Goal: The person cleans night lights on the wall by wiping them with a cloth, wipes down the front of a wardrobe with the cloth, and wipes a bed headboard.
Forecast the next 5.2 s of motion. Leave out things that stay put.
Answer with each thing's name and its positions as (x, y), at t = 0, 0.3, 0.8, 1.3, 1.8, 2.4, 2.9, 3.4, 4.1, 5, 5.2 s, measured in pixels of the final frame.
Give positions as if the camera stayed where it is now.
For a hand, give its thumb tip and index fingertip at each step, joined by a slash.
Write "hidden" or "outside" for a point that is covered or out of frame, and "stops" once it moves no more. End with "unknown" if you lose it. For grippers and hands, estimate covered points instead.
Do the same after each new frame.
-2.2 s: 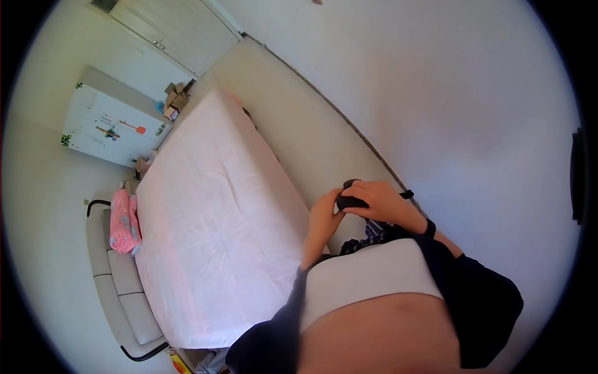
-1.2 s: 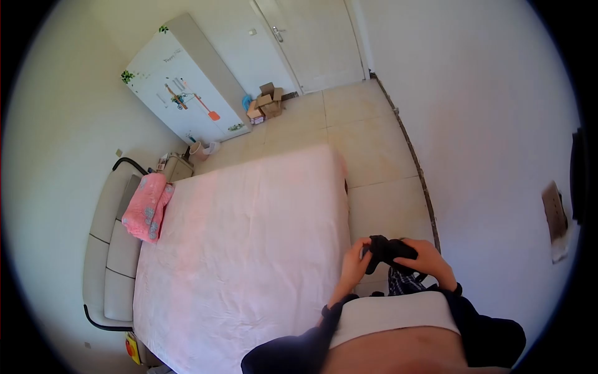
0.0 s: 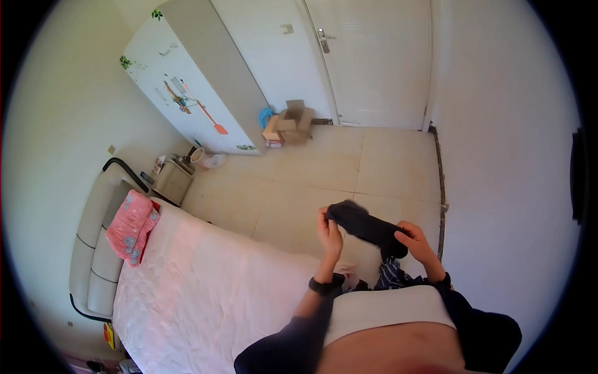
dark gray and purple cloth: (367, 227) (353, 164) (345, 113) (298, 91) (226, 106) (214, 91) (216, 100) (232, 125) (234, 125) (225, 125) (216, 126)
left hand: (331, 212)/(334, 209) (316, 157)/(317, 153) (333, 115)/(332, 108) (294, 99)/(296, 94) (234, 112)/(230, 113) (216, 101)/(219, 105) (218, 106)/(218, 108) (231, 128)/(232, 130) (227, 127)/(228, 130) (223, 132)/(225, 132) (217, 133)/(218, 134)
right hand: (394, 234)/(394, 237) (376, 148)/(374, 155) (352, 105)/(342, 105) (295, 86)/(291, 83) (224, 106)/(222, 102) (211, 86)/(208, 82) (215, 98)/(212, 97) (233, 125)/(231, 125) (240, 126)/(239, 126) (229, 123)/(224, 124) (214, 123)/(210, 124)

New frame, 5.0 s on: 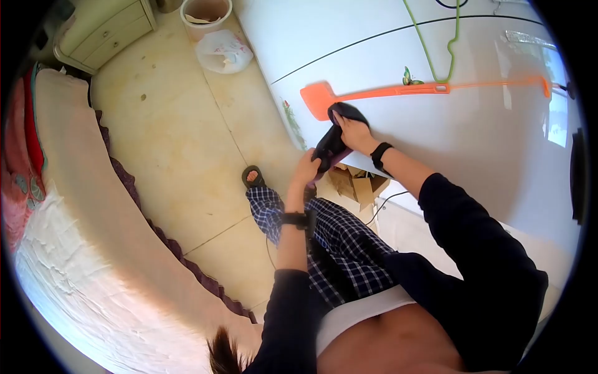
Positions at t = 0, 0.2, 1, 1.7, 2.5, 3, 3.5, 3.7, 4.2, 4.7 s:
dark gray and purple cloth: (336, 137) (323, 99) (322, 129) (320, 111) (331, 129) (422, 142) (374, 204) (401, 209) (406, 217) (428, 175)
orange fly swatter: (344, 97) (326, 53) (381, 92) stops
left hand: (318, 158)/(318, 149) (304, 129)/(301, 118) (315, 159)/(313, 154) (317, 145)/(310, 135) (326, 166)/(322, 154) (404, 192)/(403, 184) (361, 219)/(360, 215) (393, 217)/(393, 211) (387, 218)/(388, 208) (441, 177)/(432, 146)
right hand: (343, 133)/(335, 110) (329, 83)/(320, 62) (323, 121)/(318, 114) (320, 100)/(313, 88) (333, 123)/(326, 112) (409, 152)/(408, 129) (376, 202)/(375, 192) (408, 211)/(407, 195) (423, 231)/(424, 217) (431, 236)/(432, 217)

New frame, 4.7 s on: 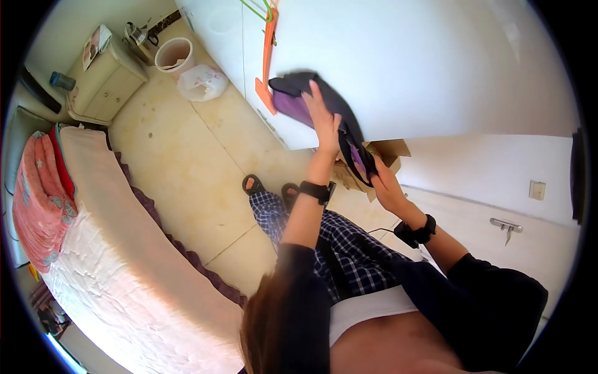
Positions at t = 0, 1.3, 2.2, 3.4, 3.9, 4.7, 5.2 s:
dark gray and purple cloth: (322, 108) (337, 70) (353, 178) outside outside outside outside
left hand: (339, 104)/(310, 81) (393, 68)/(350, 27) (332, 191)/(329, 178) outside outside outside outside
right hand: (372, 175)/(365, 154) (358, 150)/(351, 155) (378, 193)/(380, 182) outside unknown

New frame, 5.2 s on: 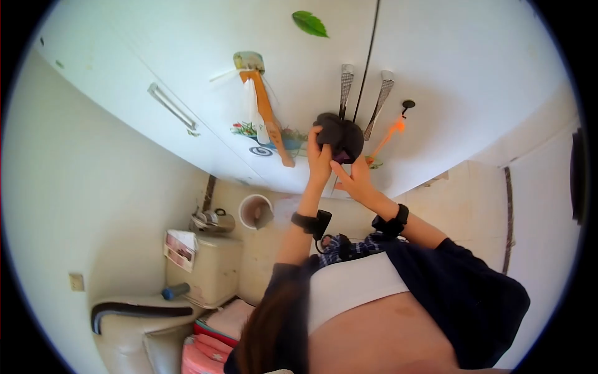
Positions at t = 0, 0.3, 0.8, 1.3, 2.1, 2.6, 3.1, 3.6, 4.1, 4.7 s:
dark gray and purple cloth: (340, 137) (346, 103) (322, 107) (324, 111) (358, 144) (224, 163) (238, 124) (240, 128) (231, 121) (238, 148)
left hand: (329, 137)/(327, 129) (328, 103)/(324, 90) (297, 106)/(288, 82) (290, 86)/(284, 68) (328, 127)/(324, 115) (216, 166)/(213, 159) (229, 129)/(228, 117) (223, 128)/(225, 117) (226, 123)/(223, 112) (229, 154)/(230, 143)
right hand: (334, 165)/(344, 141) (339, 132)/(355, 102) (332, 161)/(334, 126) (352, 164)/(345, 137) (376, 163)/(369, 137) (226, 170)/(223, 152) (236, 115)/(240, 106) (245, 122)/(251, 117) (222, 132)/(228, 112) (236, 159)/(244, 141)

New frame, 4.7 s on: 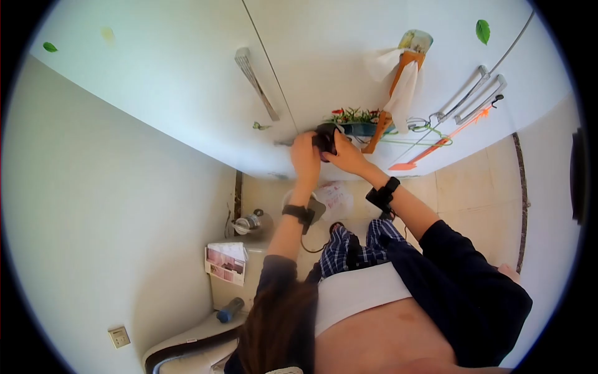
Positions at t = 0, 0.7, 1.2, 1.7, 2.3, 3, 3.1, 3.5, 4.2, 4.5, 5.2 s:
dark gray and purple cloth: (325, 138) (366, 206) (412, 201) (419, 211) (430, 197) (450, 167) (442, 166) (416, 170) (414, 171) (428, 162) (419, 169)
left hand: (313, 147)/(314, 133) (352, 202)/(353, 191) (376, 214)/(371, 205) (390, 218)/(382, 216) (406, 208)/(405, 199) (448, 187)/(442, 189) (438, 183)/(432, 185) (422, 185)/(417, 186) (412, 185)/(408, 184) (421, 181)/(417, 181) (412, 181)/(410, 179)
right hand: (326, 152)/(331, 130) (381, 193)/(382, 195) (447, 201)/(441, 199) (448, 199)/(444, 196) (452, 201)/(450, 196) (448, 161)/(455, 151) (440, 158)/(442, 152) (411, 173)/(407, 168) (413, 171)/(409, 167) (430, 162)/(428, 157) (421, 169)/(418, 163)

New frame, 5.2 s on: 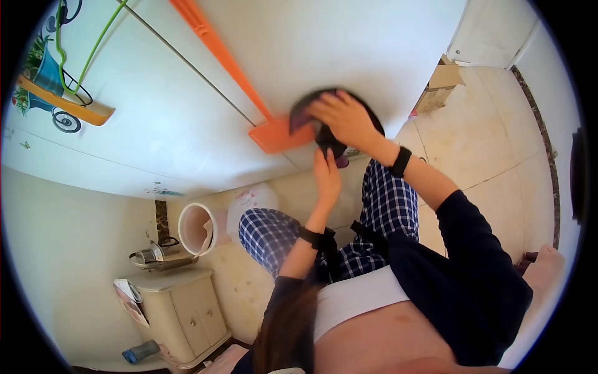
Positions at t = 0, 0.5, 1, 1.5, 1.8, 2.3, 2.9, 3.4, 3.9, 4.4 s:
dark gray and purple cloth: (333, 122) (325, 98) (382, 48) (350, 81) (357, 93) (344, 75) (337, 75) (336, 128) (236, 101) (259, 134)
orange fly swatter: (263, 108) (263, 108) (263, 108) (263, 108) (263, 108) (263, 108) (263, 108) (263, 108) (217, 142) (256, 134)
left hand: (329, 154)/(326, 151) (344, 137)/(334, 127) (381, 136)/(365, 113) (366, 141)/(354, 122) (369, 136)/(358, 118) (365, 132)/(347, 113) (360, 138)/(350, 117) (358, 162)/(345, 144) (284, 131)/(248, 134) (303, 156)/(291, 150)
right hand: (331, 120)/(315, 107) (330, 101)/(319, 86) (384, 25)/(389, 3) (354, 80)/(341, 66) (366, 98)/(359, 85) (351, 80)/(346, 67) (303, 76)/(290, 61) (333, 130)/(317, 122) (219, 107)/(191, 100) (256, 157)/(237, 148)

